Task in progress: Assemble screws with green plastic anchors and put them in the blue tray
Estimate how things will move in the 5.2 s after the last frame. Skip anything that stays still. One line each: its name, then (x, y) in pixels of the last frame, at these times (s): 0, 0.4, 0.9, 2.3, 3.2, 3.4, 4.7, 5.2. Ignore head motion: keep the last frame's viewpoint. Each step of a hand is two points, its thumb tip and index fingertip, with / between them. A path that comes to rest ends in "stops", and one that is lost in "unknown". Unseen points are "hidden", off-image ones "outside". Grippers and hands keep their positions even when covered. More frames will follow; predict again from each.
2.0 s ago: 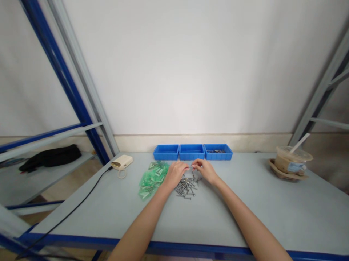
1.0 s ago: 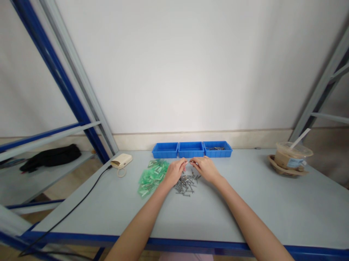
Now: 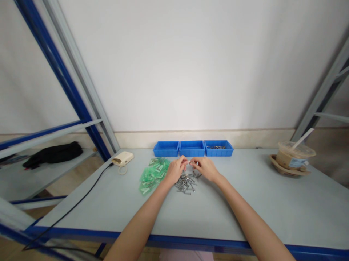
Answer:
left hand: (188, 162)/(188, 163) (189, 162)/(188, 167) (190, 163)/(189, 169) (190, 166)/(190, 168) (189, 163)/(190, 167) (191, 163)/(191, 167) (191, 164)/(190, 171) (191, 163)/(189, 170)
right hand: (191, 164)/(190, 165) (192, 164)/(191, 164) (192, 164)/(192, 163) (198, 171)/(198, 171) (193, 165)/(192, 164) (194, 162)/(193, 164) (192, 167)/(190, 163) (192, 167)/(191, 164)

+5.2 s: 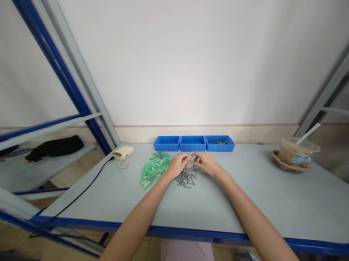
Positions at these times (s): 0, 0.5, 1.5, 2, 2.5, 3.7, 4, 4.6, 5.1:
left hand: (191, 157)/(190, 165) (191, 156)/(189, 166) (190, 164)/(189, 164) (189, 159)/(190, 160) (189, 157)/(189, 162) (189, 156)/(188, 163) (190, 157)/(191, 161) stops

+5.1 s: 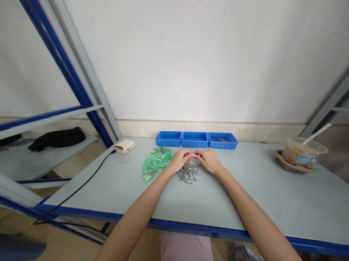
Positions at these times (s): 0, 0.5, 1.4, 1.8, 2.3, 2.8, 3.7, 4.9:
small metal screw: (193, 154) (193, 154) (195, 155) (193, 153) (193, 155) (221, 135) hidden hidden
left hand: (194, 154)/(193, 160) (193, 154)/(192, 158) (193, 155)/(193, 158) (192, 153)/(193, 157) (192, 153)/(192, 158) (185, 153)/(185, 153) (186, 157)/(186, 156) (190, 153)/(189, 160)
right hand: (194, 155)/(194, 157) (194, 154)/(193, 156) (196, 152)/(197, 158) (194, 154)/(195, 157) (194, 156)/(194, 156) (222, 137)/(220, 137) (192, 157)/(191, 159) (193, 155)/(193, 154)

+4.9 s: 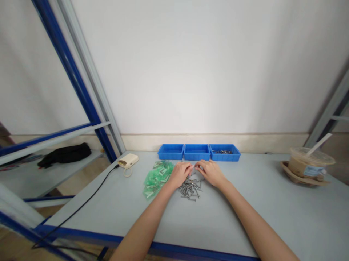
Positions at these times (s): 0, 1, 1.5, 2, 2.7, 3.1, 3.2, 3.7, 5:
left hand: (193, 167)/(192, 175) (192, 167)/(193, 171) (192, 165)/(191, 173) (193, 166)/(194, 172) (193, 166)/(194, 172) (194, 166)/(195, 170) (193, 165)/(194, 170) (194, 167)/(195, 171) (190, 168)/(187, 167)
right hand: (196, 169)/(196, 168) (196, 168)/(198, 172) (196, 166)/(195, 165) (196, 166)/(196, 166) (196, 167)/(195, 167) (196, 167)/(196, 168) (196, 167)/(196, 167) (197, 166)/(200, 176) (222, 150)/(221, 148)

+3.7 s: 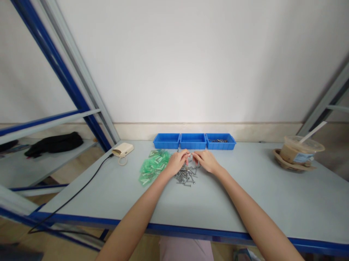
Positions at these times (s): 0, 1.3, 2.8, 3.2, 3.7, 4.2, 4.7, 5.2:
left hand: (189, 155)/(190, 159) (185, 156)/(183, 155) (188, 156)/(188, 156) (189, 154)/(188, 159) stops
right hand: (193, 154)/(195, 163) (218, 139)/(217, 137) (190, 153)/(189, 154) (190, 155)/(190, 155) (190, 157)/(189, 154) (191, 156)/(191, 156) stops

